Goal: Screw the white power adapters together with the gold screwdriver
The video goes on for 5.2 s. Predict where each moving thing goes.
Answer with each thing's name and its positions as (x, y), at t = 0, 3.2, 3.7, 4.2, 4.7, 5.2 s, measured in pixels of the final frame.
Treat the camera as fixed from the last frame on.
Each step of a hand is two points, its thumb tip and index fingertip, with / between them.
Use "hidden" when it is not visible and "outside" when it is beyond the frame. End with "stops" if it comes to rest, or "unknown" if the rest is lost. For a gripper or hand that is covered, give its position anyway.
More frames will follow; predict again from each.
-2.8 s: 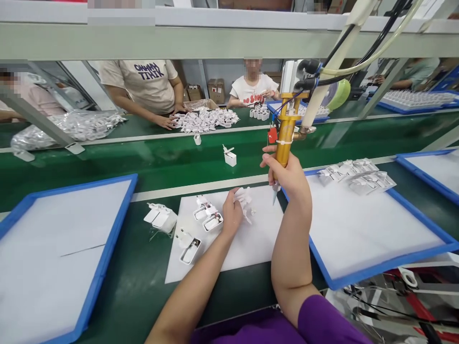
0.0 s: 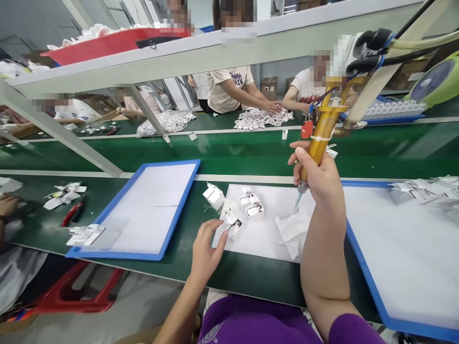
gold screwdriver: (320, 137) hidden hidden (413, 160) (324, 145) (299, 144)
white power adapter: (233, 226) hidden hidden hidden (233, 225) (254, 234)

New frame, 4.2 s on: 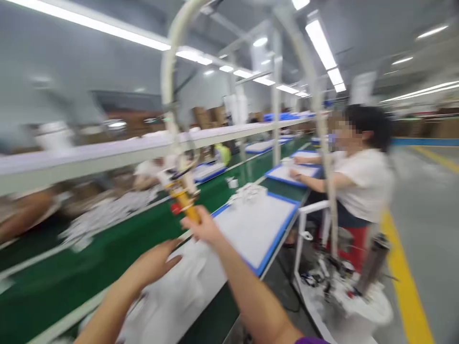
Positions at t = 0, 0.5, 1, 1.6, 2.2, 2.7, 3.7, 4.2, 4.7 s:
gold screwdriver: (186, 205) (159, 216) (135, 226) (141, 224) (144, 222) (142, 222) (156, 216) (156, 217) (163, 238)
white power adapter: hidden outside outside (150, 324) (171, 306) (175, 297) outside (160, 324) (160, 324)
white power adapter: hidden (128, 320) (128, 320) (128, 320) (128, 320) (128, 320) (128, 320) (128, 320) (122, 327)
left hand: (178, 262)/(179, 250) outside outside/(148, 341) (165, 324)/(153, 315) (181, 310)/(171, 303) (186, 299)/(173, 299) outside (144, 336)/(133, 316) outside/(113, 327)
right hand: (201, 208)/(198, 205) (155, 231)/(148, 232) (123, 245)/(112, 254) (130, 239)/(130, 253) (132, 236)/(124, 245) (134, 236)/(125, 244) (149, 224)/(144, 231) (149, 226)/(145, 231) (160, 224)/(156, 230)

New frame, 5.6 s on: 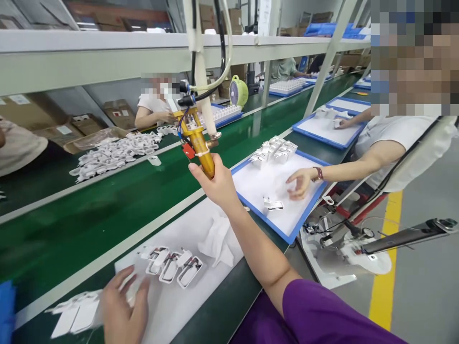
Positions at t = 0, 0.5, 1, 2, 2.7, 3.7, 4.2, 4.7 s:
gold screwdriver: (200, 148) (221, 164) (233, 173) (161, 187) (159, 180) (126, 215) (125, 212) (122, 213)
white power adapter: (273, 204) hidden hidden outside outside outside outside (179, 314)
right hand: (190, 166)/(201, 162) (218, 182)/(219, 182) (236, 203)/(232, 197) (143, 212)/(152, 200) (148, 207)/(148, 193) (99, 267)/(95, 273) (103, 259)/(96, 254) (103, 262)/(100, 264)

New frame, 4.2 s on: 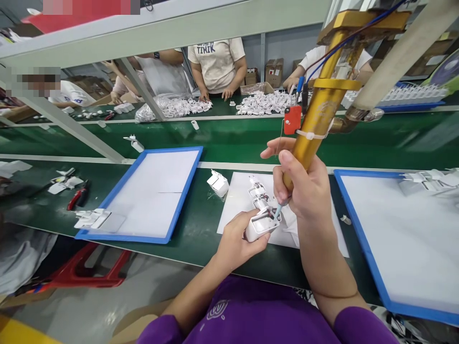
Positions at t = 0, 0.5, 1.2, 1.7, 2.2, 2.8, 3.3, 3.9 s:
gold screwdriver: (313, 129) (313, 129) (318, 125) (321, 123) (318, 125) (315, 125) (317, 123) (333, 120)
white power adapter: (262, 225) (280, 222) (232, 199) (235, 197) (260, 210) (282, 216) (256, 205) (245, 180)
left hand: (265, 234)/(262, 212) (284, 230)/(275, 214) (238, 204)/(229, 196) (241, 202)/(233, 193) (264, 214)/(254, 203) (285, 221)/(274, 209) (261, 209)/(250, 199) (250, 184)/(243, 179)
right hand: (283, 152)/(273, 147) (283, 154)/(272, 155) (312, 135)/(288, 137) (307, 134)/(292, 135) (303, 137)/(282, 134) (296, 141)/(277, 154) (309, 135)/(287, 134) (317, 131)/(308, 129)

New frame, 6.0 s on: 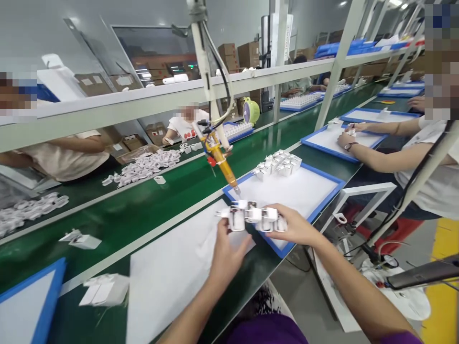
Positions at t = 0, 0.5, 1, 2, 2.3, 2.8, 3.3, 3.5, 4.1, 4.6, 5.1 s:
gold screwdriver: (222, 164) (222, 164) (222, 164) (222, 164) (222, 164) (218, 174) (144, 207) (126, 216) (100, 225) stops
white power adapter: (271, 221) (287, 177) (280, 177) hidden hidden hidden hidden hidden hidden hidden hidden
white power adapter: (255, 216) (276, 181) hidden hidden hidden hidden hidden hidden hidden hidden hidden
white power adapter: (239, 217) (270, 182) (269, 183) hidden hidden hidden hidden hidden hidden hidden hidden
white power adapter: (85, 241) (85, 241) (85, 241) (85, 241) (85, 241) (167, 208) (208, 283) (202, 289) (205, 283) (198, 282) (200, 274)
left hand: (247, 233)/(232, 216) (275, 192)/(264, 183) (275, 189)/(264, 185) (284, 201)/(270, 191) (216, 233)/(216, 234) (159, 212)/(147, 209) (173, 324)/(181, 275) (180, 324)/(173, 282) (191, 296)/(185, 285) (190, 290)/(182, 275) (203, 281)/(196, 275)
right hand: (268, 234)/(263, 211) (286, 183)/(282, 175) (277, 180)/(282, 182) (284, 190)/(286, 191) (248, 177)/(247, 167) (220, 182)/(224, 179) (159, 210)/(157, 204) (146, 215)/(142, 208) (130, 229)/(127, 233) (131, 227)/(141, 236) (128, 229)/(131, 231)

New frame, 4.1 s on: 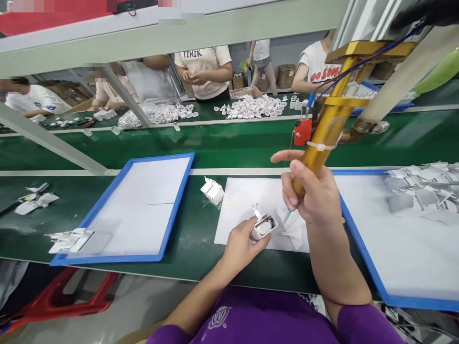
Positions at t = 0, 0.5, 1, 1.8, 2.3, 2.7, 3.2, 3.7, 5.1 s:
gold screwdriver: (321, 141) (321, 140) (320, 139) (325, 131) (328, 136) (328, 134) (329, 133) (330, 133) (320, 139)
white power adapter: (264, 226) (274, 225) (282, 226) (257, 202) stops
white power adapter: (209, 189) (209, 189) (209, 189) (209, 189) (209, 191) (211, 184) (241, 234) (242, 232) (290, 224)
white power adapter: (216, 194) (216, 194) (216, 194) (216, 194) (216, 194) (217, 191) (211, 185) stops
left hand: (267, 235)/(262, 222) (278, 236)/(273, 218) (285, 235)/(279, 225) (263, 211)/(256, 199) (218, 200)/(209, 195) (215, 199)/(210, 193) (243, 241)/(239, 232) (247, 241)/(244, 224) (292, 233)/(283, 218)
right hand: (292, 160)/(278, 161) (296, 158)/(288, 171) (297, 159)/(281, 160) (317, 147)/(295, 142) (313, 147)/(298, 145) (309, 148)/(297, 146) (307, 148)/(296, 147) (303, 153)/(290, 147) (300, 156)/(284, 159)

